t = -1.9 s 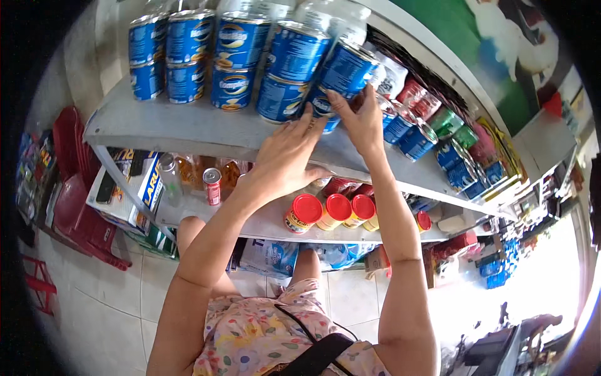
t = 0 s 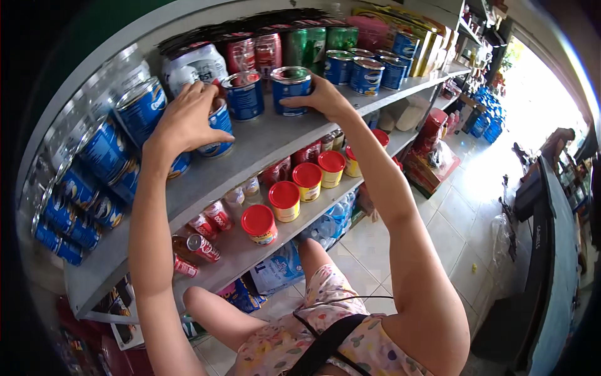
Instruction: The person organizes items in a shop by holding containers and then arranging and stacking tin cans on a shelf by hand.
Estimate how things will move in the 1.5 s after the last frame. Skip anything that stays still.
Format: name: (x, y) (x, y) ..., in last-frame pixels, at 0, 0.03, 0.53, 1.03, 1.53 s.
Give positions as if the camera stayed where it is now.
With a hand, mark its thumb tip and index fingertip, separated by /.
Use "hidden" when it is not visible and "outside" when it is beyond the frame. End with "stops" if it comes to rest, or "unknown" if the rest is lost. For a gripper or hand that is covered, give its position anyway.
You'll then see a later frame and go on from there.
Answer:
blue condensed milk can: (291, 91) (295, 90) (299, 63) (250, 75) (190, 99)
blue condensed milk can: (215, 128) (216, 126) (172, 158) stops
left hand: (221, 136)/(210, 90) (224, 141)/(215, 89) (290, 153)/(283, 137) (206, 100)/(191, 102) (193, 67)/(175, 23)
right hand: (281, 104)/(286, 80) (288, 102)/(293, 79) (290, 84)/(303, 43) (218, 79)/(191, 92) (220, 79)/(183, 58)

